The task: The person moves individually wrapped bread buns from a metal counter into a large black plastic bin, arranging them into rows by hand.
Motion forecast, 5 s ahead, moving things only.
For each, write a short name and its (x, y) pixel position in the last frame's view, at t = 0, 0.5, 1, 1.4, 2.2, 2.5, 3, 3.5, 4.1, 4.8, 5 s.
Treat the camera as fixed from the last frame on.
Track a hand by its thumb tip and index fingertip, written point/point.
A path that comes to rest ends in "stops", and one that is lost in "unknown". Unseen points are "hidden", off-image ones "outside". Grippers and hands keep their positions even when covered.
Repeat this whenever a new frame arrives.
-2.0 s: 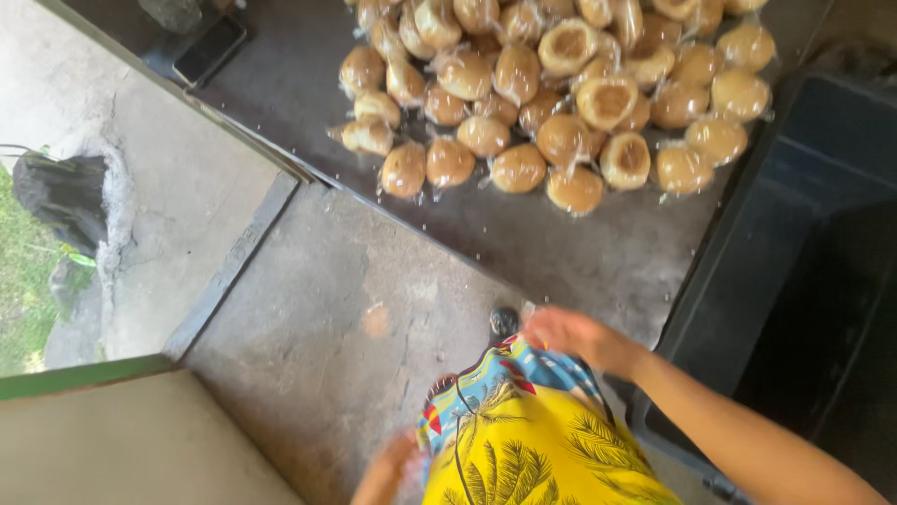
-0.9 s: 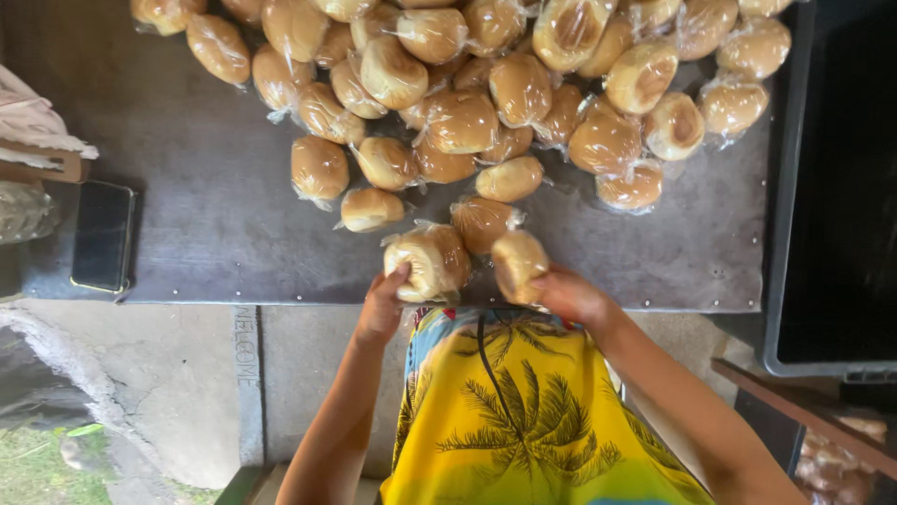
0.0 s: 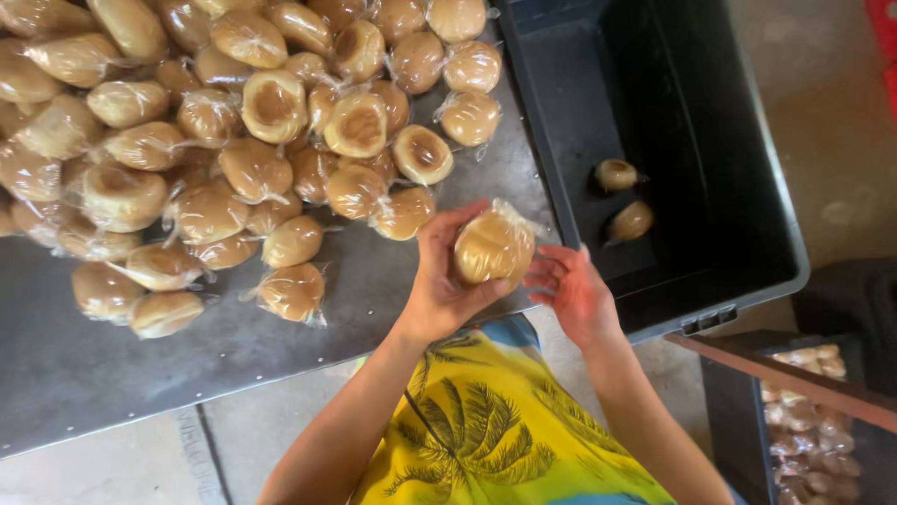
wrapped bread bun: (493, 248) (448, 325) (486, 352) (540, 377) (586, 157) stops
wrapped bread bun: (292, 290) (292, 290) (292, 290) (292, 290) (305, 303) (321, 287) (345, 258) (429, 247) hidden hidden hidden
wrapped bread bun: (293, 241) (293, 241) (293, 241) (293, 241) (293, 241) (312, 240) (319, 238) (458, 233) hidden hidden hidden
wrapped bread bun: (404, 213) (404, 213) (404, 213) (404, 213) (402, 249) (437, 184) (433, 163) (522, 213) hidden hidden hidden
wrapped bread bun: (422, 154) (422, 154) (422, 154) (422, 154) (422, 154) (422, 154) (457, 179) (497, 206) hidden hidden hidden
wrapped bread bun: hidden hidden hidden hidden hidden hidden outside outside outside (464, 80) (521, 113)
wrapped bread bun: hidden hidden hidden hidden (360, 52) (360, 52) (360, 52) (360, 52) (357, 44) (407, 159) (409, 178)
wrapped bread bun: hidden hidden hidden hidden hidden hidden hidden (400, 19) (400, 19) (408, 81) (432, 84)
wrapped bread bun: hidden hidden hidden hidden hidden hidden hidden hidden hidden (400, 243) (395, 269)
left hand: (504, 285)/(468, 221) (413, 306)/(412, 289) (414, 337)/(411, 325) (426, 407)/(413, 402) (316, 332)/(287, 276) (323, 318)/(306, 257) (366, 282)/(331, 243) (396, 264)/(420, 228) (411, 77)/(395, 29) (433, 171)/(405, 99) (426, 187)/(387, 122)
right hand: (601, 248)/(547, 247) (421, 300)/(419, 299) (451, 303)/(444, 308) (491, 321)/(476, 333) (395, 277)/(415, 233) (423, 195)/(443, 170) (435, 166)/(433, 152) (558, 185)/(522, 185) (493, 27)/outside (455, 82)/(467, 43) (520, 101)/(521, 90)

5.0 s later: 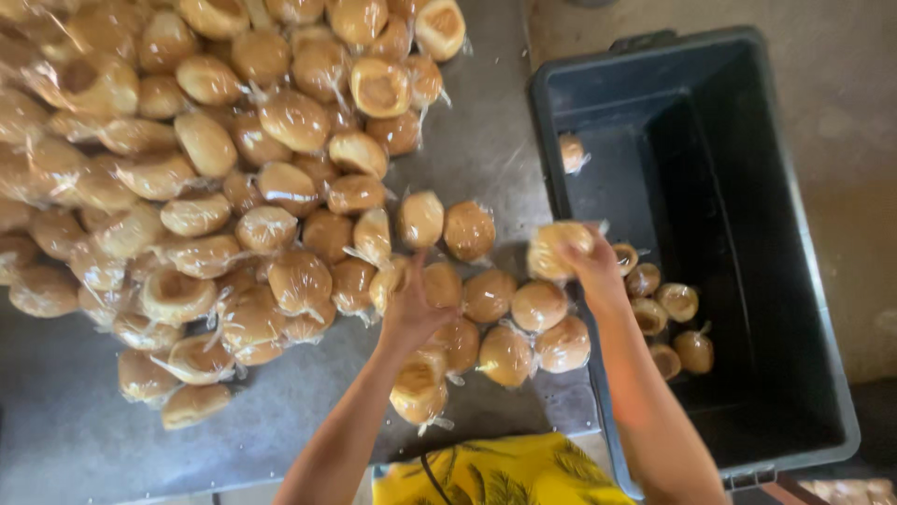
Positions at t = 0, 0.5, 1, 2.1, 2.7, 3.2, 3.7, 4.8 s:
wrapped bread bun: (559, 250) (567, 279) (688, 299) hidden hidden hidden hidden hidden
wrapped bread bun: (440, 286) (509, 257) hidden hidden hidden hidden hidden hidden
wrapped bread bun: (469, 230) (469, 230) (502, 223) (661, 270) hidden hidden hidden hidden
wrapped bread bun: (421, 219) (421, 219) (421, 219) (421, 219) (434, 220) (638, 317) hidden hidden
wrapped bread bun: hidden (395, 279) (395, 279) (395, 279) (414, 305) (587, 283) hidden hidden
wrapped bread bun: hidden (379, 266) (379, 266) (379, 266) (379, 266) (379, 266) (395, 301) hidden
left hand: (456, 314)/(426, 247) (509, 264)/(505, 254) (502, 244)/(502, 177) (589, 327)/(559, 253) (418, 327)/(408, 283) (561, 331)/(545, 289) (393, 303)/(381, 272) (358, 379)/(331, 351)
right hand: (560, 244)/(562, 226) (602, 268)/(575, 260) (616, 371)/(624, 332) (693, 398)/(652, 382) (438, 255)/(429, 203) (658, 355)/(596, 332) (418, 426)/(406, 381) (485, 327)/(457, 328)

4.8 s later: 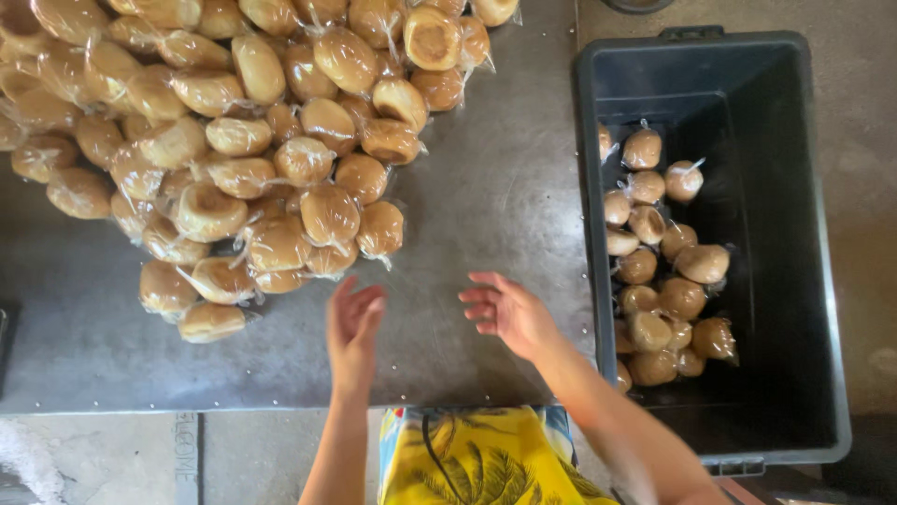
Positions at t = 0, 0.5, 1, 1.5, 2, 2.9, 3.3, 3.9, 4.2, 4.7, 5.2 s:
bunch of wrapped buns: (329, 175) (329, 175) (363, 151) (396, 205) (457, 214) (540, 281) (541, 290) (528, 268) (663, 250) (657, 233) (657, 233)
wrapped bread bun: hidden hidden hidden hidden (565, 132) (565, 132) (565, 132) (565, 132) (565, 132) (569, 133) (684, 282)
left hand: (377, 307)/(353, 279) (144, 339)/(136, 349) (167, 262)/(187, 255) (259, 179)/(292, 164) (365, 176)/(400, 161) (459, 225)/(457, 178) (489, 185)/(490, 180) (505, 188)/(523, 188) (672, 163)/(668, 146) (566, 157)/(552, 117) (489, 277)/(477, 210)
right hand: (505, 276)/(476, 276) outside outside (452, 111)/(439, 115) (503, 134)/(475, 140) (622, 373)/(609, 378) (607, 380)/(574, 367) (624, 281)/(562, 257) (784, 291)/(736, 253) (562, 370)/(569, 324) (670, 315)/(622, 293)

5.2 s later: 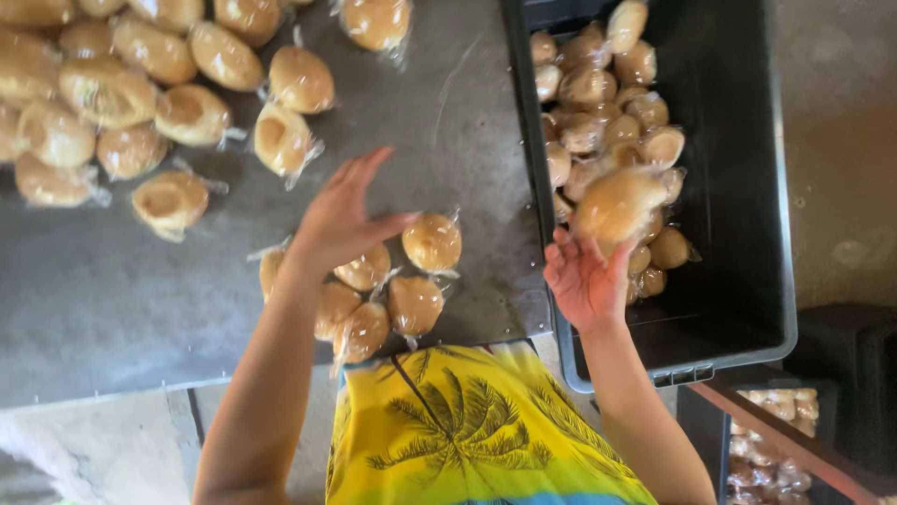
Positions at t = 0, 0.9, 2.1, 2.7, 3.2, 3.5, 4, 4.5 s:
handful of wrapped buns: (364, 288) (385, 308) (654, 149) (654, 149) hidden hidden hidden hidden
bunch of wrapped buns: hidden hidden hidden (208, 61) (208, 61) (264, 118) (273, 130) (420, 107)
left hand: (410, 225)/(387, 150) (295, 313)/(301, 288) (444, 244)/(422, 213) (158, 225)/(154, 218) outside unknown
right hand: (614, 243)/(565, 225) (466, 312)/(446, 284) (505, 283)/(491, 267) (504, 150)/(472, 139) outside outside outside (515, 31)/(459, 6)

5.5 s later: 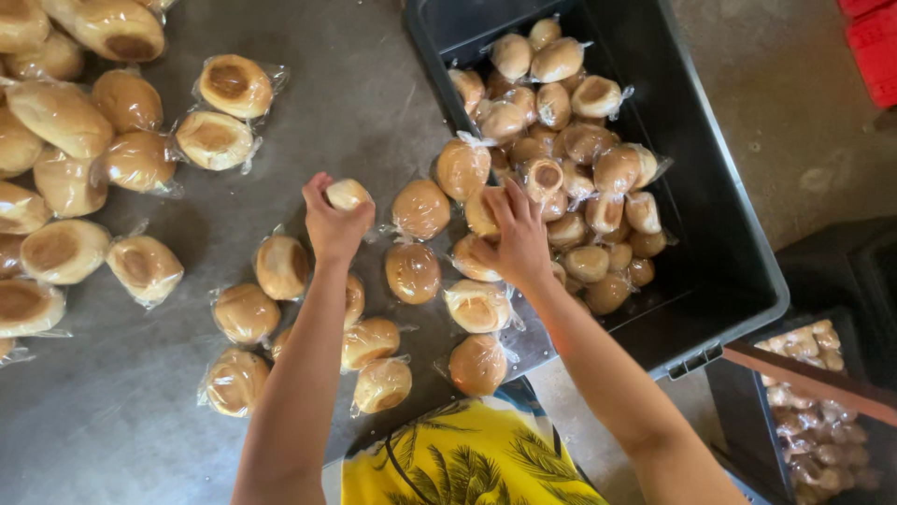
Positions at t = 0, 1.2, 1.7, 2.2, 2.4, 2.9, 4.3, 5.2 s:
wrapped bread bun: (346, 198) (514, 71) hidden hidden hidden hidden hidden hidden
wrapped bread bun: (486, 210) (588, 111) hidden hidden hidden hidden hidden hidden
wrapped bread bun: (476, 258) (476, 258) (486, 242) (557, 293) (568, 204) hidden hidden hidden
wrapped bread bun: (412, 272) (412, 272) (434, 311) (510, 296) (605, 253) hidden hidden hidden
wrapped bread bun: hidden (333, 302) (333, 302) (333, 302) (333, 302) (335, 294) (420, 293) hidden
wrapped bread bun: (235, 382) (235, 382) (235, 382) (235, 382) (235, 382) (235, 382) (235, 382) (177, 405)
left hand: (366, 202)/(323, 174) (462, 182)/(461, 153) (440, 335)/(426, 283) (475, 268)/(493, 255) (547, 295)/(541, 237) (363, 318)/(320, 296) (403, 305)/(423, 288) (175, 404)/(131, 426)
right hand: (477, 241)/(489, 191) (605, 163)/(563, 149) (482, 259)/(489, 221) (594, 283)/(550, 269) (643, 257)/(597, 244) (486, 420)/(460, 367) (495, 371)/(456, 351) (307, 394)/(322, 343)

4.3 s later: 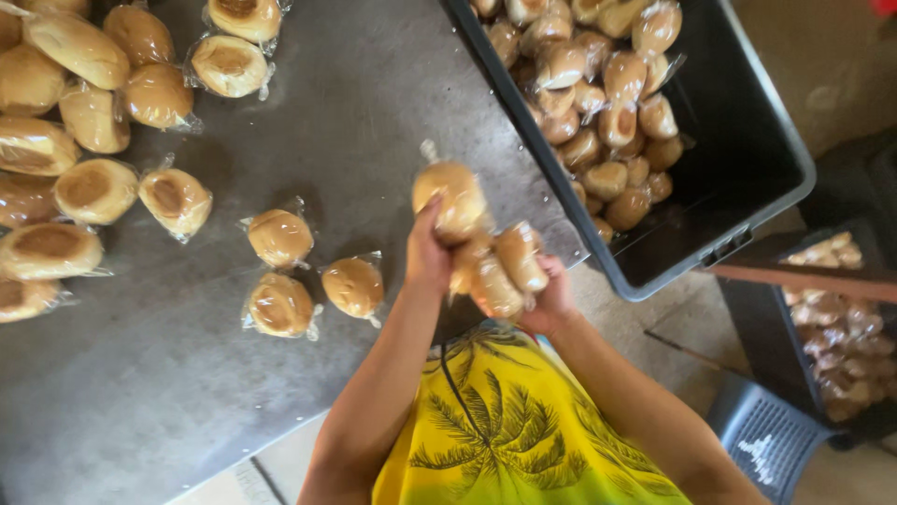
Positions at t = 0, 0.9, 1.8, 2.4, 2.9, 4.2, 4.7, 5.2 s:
bunch of wrapped buns: (596, 91) (596, 91) (596, 91) (596, 91) (596, 91) (596, 91) (583, 150) (590, 143)
wrapped bread bun: (280, 304) (221, 341) (211, 140) (423, 247) hidden hidden hidden hidden
wrapped bread bun: (352, 286) (343, 289) (254, 21) (490, 279) hidden hidden hidden hidden
wrapped bread bun: (280, 237) (280, 237) (280, 237) (280, 237) (263, 247) hidden hidden hidden
left hand: (436, 199)/(452, 188) (221, 331)/(181, 358) (158, 152)/(183, 125) (372, 226)/(411, 216) (350, 224)/(309, 183) (656, 213)/(644, 210) (569, 222)/(563, 239) (573, 220)/(580, 217)
right hand: (535, 252)/(492, 244) (348, 314)/(356, 263) outside (514, 266)/(482, 247) (556, 279)/(534, 269) (684, 180)/(673, 179) (661, 171)/(657, 184) (653, 171)/(643, 178)

